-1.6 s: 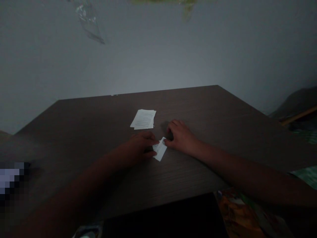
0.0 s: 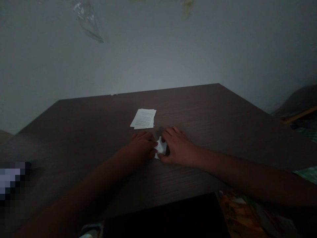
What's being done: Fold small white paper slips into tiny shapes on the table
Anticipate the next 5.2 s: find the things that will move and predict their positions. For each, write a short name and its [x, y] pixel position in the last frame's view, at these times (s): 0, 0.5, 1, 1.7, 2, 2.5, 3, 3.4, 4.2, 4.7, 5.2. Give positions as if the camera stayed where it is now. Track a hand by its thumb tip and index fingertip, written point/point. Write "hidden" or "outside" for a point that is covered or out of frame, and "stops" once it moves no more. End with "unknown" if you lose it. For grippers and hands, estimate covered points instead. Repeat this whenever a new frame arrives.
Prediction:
small folded white paper slip: [160, 147] [160, 149] [158, 147] [160, 142] [161, 141] [160, 154] [161, 153] [162, 153] [160, 151] [158, 155] [162, 152]
left hand: [153, 150]/[156, 150] [156, 156]/[159, 146] [151, 153]/[160, 142] [152, 144]/[157, 145] [153, 142]/[158, 143] [158, 155]/[162, 155] [157, 155]/[161, 149] [156, 155]/[161, 151] [156, 154]/[162, 149] [155, 152]/[161, 152] [159, 155]/[163, 147]
right hand: [157, 156]/[161, 144] [162, 149]/[161, 140] [162, 150]/[160, 142] [157, 148]/[156, 143] [159, 144]/[158, 141] [162, 147]/[163, 148] [163, 147]/[160, 135] [165, 143]/[164, 131] [162, 153]/[159, 150] [163, 153]/[163, 155] [165, 148]/[166, 143]

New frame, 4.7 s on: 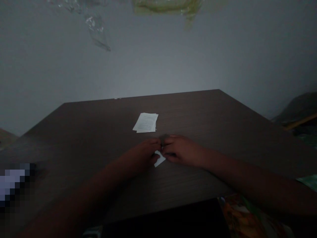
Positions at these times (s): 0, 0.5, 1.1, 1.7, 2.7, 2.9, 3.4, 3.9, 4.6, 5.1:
small folded white paper slip: [160, 158] [163, 155] [165, 155] [158, 147] [157, 147] [157, 147] [158, 149] [157, 153] [158, 154] [158, 157]
left hand: [157, 156]/[162, 155] [160, 158]/[164, 151] [161, 159]/[164, 151] [153, 147]/[153, 150] [152, 145]/[156, 147] [152, 146]/[156, 147] [153, 152]/[161, 139] [152, 154]/[157, 148] [150, 156]/[155, 150] [151, 160]/[154, 154]
right hand: [164, 156]/[164, 158] [166, 151]/[167, 147] [168, 142]/[169, 137] [165, 156]/[160, 155] [162, 151]/[161, 152] [163, 155]/[164, 157] [163, 155]/[162, 148] [164, 156]/[163, 151] [163, 158]/[157, 148] [162, 164]/[160, 138]

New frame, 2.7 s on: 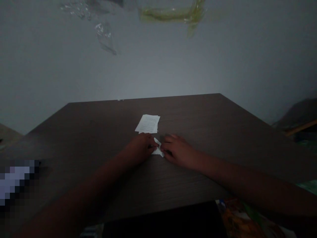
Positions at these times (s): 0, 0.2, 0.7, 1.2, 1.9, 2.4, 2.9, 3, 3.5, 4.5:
small folded white paper slip: [158, 149] [158, 149] [159, 151] [159, 155] [159, 155] [160, 158] [161, 161] [160, 161] [159, 161] [159, 167]
left hand: [153, 147]/[158, 149] [154, 148]/[158, 148] [154, 153]/[162, 141] [153, 156]/[159, 149] [152, 158]/[156, 152] [153, 162]/[156, 155] [155, 162]/[156, 157] [157, 161]/[156, 157] [157, 163]/[157, 144] [157, 170]/[156, 145]
right hand: [163, 153]/[162, 154] [165, 156]/[165, 158] [164, 156]/[163, 149] [165, 158]/[165, 152] [164, 160]/[158, 150] [163, 165]/[161, 140] [161, 172]/[161, 142] [160, 165]/[159, 143] [162, 162]/[157, 145] [160, 170]/[158, 142]

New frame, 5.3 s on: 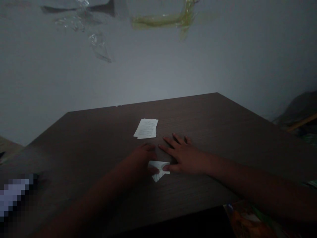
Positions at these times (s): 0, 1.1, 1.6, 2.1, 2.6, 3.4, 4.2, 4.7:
small folded white paper slip: [159, 169] [157, 152] [159, 155] [158, 154] [161, 152] [162, 159] [161, 152] [161, 151]
left hand: [154, 171]/[156, 166] [151, 154]/[154, 153] [154, 160]/[156, 160] [153, 158]/[149, 163] unknown
right hand: [162, 172]/[158, 146] [164, 154]/[164, 156] [166, 157]/[166, 159] [165, 153]/[166, 155] [165, 153]/[163, 151] [163, 164]/[162, 162] [167, 156]/[167, 159] [166, 147]/[169, 149]

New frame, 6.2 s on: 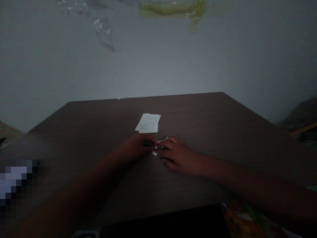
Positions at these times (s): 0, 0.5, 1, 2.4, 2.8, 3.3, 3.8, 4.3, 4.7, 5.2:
left hand: [153, 149]/[157, 146] [153, 149]/[157, 148] [152, 149]/[157, 148] [158, 149]/[160, 149] [158, 148]/[159, 149] [158, 148]/[160, 149] [157, 148]/[158, 151] [158, 148]/[159, 151] stops
right hand: [162, 161]/[151, 154] [162, 162]/[152, 154] [161, 166]/[153, 155] [165, 145]/[163, 148] [164, 146]/[164, 148] [166, 152]/[163, 151] [169, 157]/[161, 148] [169, 154]/[165, 142] [171, 146]/[167, 136] [169, 148]/[168, 148]

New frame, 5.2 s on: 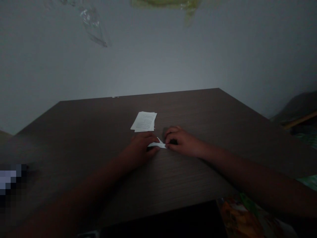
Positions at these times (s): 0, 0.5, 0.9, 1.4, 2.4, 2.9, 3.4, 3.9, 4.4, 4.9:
left hand: [156, 148]/[159, 144] [157, 145]/[159, 144] [159, 144]/[157, 145] [157, 144]/[156, 147] [157, 142]/[156, 146] [156, 143]/[155, 146] [154, 147]/[158, 142] [158, 152]/[160, 145] [158, 154]/[161, 146] [158, 155]/[160, 146]
right hand: [166, 146]/[165, 146] [166, 142]/[166, 145] [166, 143]/[166, 144] [166, 140]/[166, 141] [163, 158]/[160, 143] [163, 158]/[160, 143] [164, 151]/[163, 141] [162, 140]/[164, 141] [161, 147]/[163, 141] [162, 142]/[162, 139]

